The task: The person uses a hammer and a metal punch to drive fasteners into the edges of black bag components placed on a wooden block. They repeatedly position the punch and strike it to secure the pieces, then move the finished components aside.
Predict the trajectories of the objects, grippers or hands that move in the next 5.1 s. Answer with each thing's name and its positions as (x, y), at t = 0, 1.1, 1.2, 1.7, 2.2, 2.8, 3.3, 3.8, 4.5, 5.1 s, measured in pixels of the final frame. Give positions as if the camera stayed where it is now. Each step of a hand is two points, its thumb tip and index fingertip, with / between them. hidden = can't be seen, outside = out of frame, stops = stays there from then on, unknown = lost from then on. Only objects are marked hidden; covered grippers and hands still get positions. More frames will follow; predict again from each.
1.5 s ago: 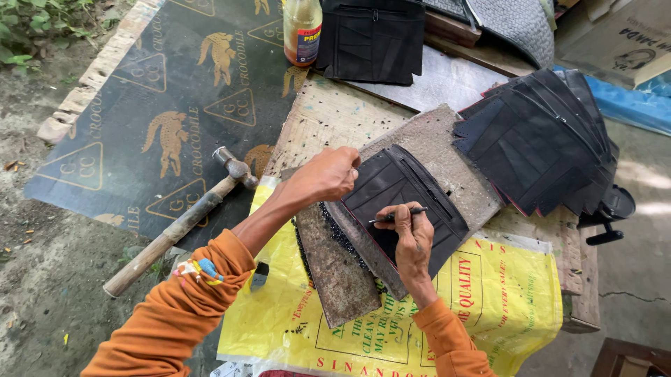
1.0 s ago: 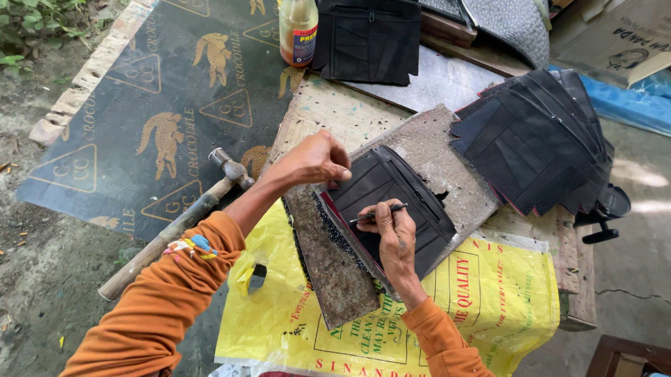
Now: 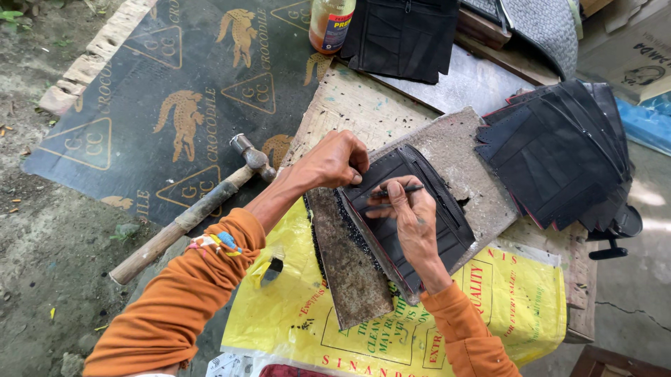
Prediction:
ball-peen hammer with wooden handle: (197, 210) (197, 210) (197, 210) (197, 210) (201, 204) (239, 203) (335, 165) (383, 118) (289, 214) (281, 187)
slim black metal punch: (396, 192) (382, 184) (384, 183) (379, 186) (374, 183) (368, 188) (368, 189) (369, 187) (380, 187) (377, 193)
left hand: (356, 180)/(363, 171) (350, 176)/(356, 171) (352, 177)/(357, 171) (351, 179)/(360, 175) (251, 180)/(233, 149) (284, 188)/(267, 190) (374, 180)/(346, 180) (411, 142)/(385, 138) (321, 215)/(300, 212) (316, 186)/(288, 192)
right hand: (395, 184)/(386, 189) (380, 178)/(375, 186) (383, 178)/(377, 184) (377, 178)/(372, 188) (367, 181)/(368, 187) (360, 183)/(363, 190) (360, 186)/(364, 192) (363, 189)/(363, 187) (378, 181)/(375, 190) (375, 188)/(372, 197)

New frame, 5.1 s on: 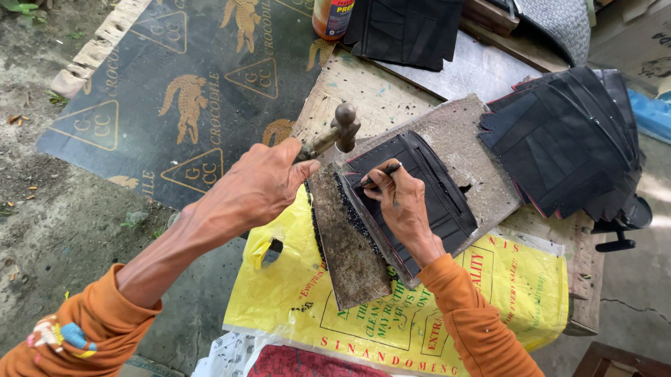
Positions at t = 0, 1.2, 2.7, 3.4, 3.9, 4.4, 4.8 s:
ball-peen hammer with wooden handle: (283, 168) (334, 172) (380, 116) (295, 199) (296, 187) (323, 172) (351, 143)
slim black metal punch: (379, 176) (373, 176) (378, 180) (398, 188) (386, 190) (379, 189) (379, 188)
left hand: (316, 164)/(288, 170) (390, 162)/(364, 152) (408, 139)/(393, 128) (321, 201)/(304, 193) (327, 190)/(302, 186) (362, 183)/(340, 184) (394, 150)/(368, 148)
right hand: (377, 171)/(374, 180) (370, 172)/(366, 175) (374, 179)/(370, 177) (395, 183)/(390, 187) (381, 187)/(379, 195) (372, 184)/(378, 195) (370, 185)/(377, 193)

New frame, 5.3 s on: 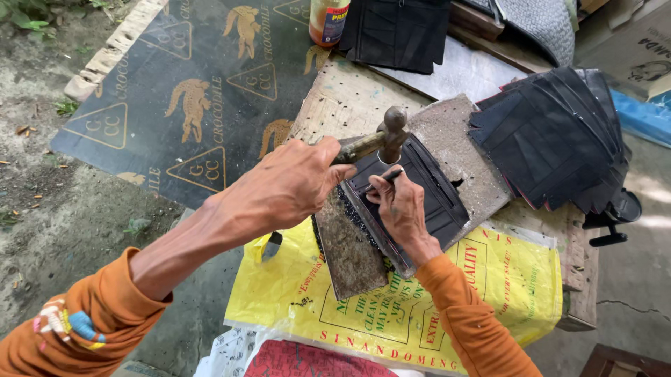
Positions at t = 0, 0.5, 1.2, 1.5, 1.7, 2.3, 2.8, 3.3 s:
ball-peen hammer with wooden handle: (315, 162) (313, 167) (325, 168) (339, 165) (332, 170) (332, 185) (329, 180) (324, 178)
left hand: (349, 173)/(319, 170) (349, 173)/(320, 167) (361, 177)/(334, 170) (374, 176)/(352, 166) (370, 179)/(345, 168) (374, 182)/(349, 185) (369, 183)/(348, 182) (358, 185)/(332, 177)

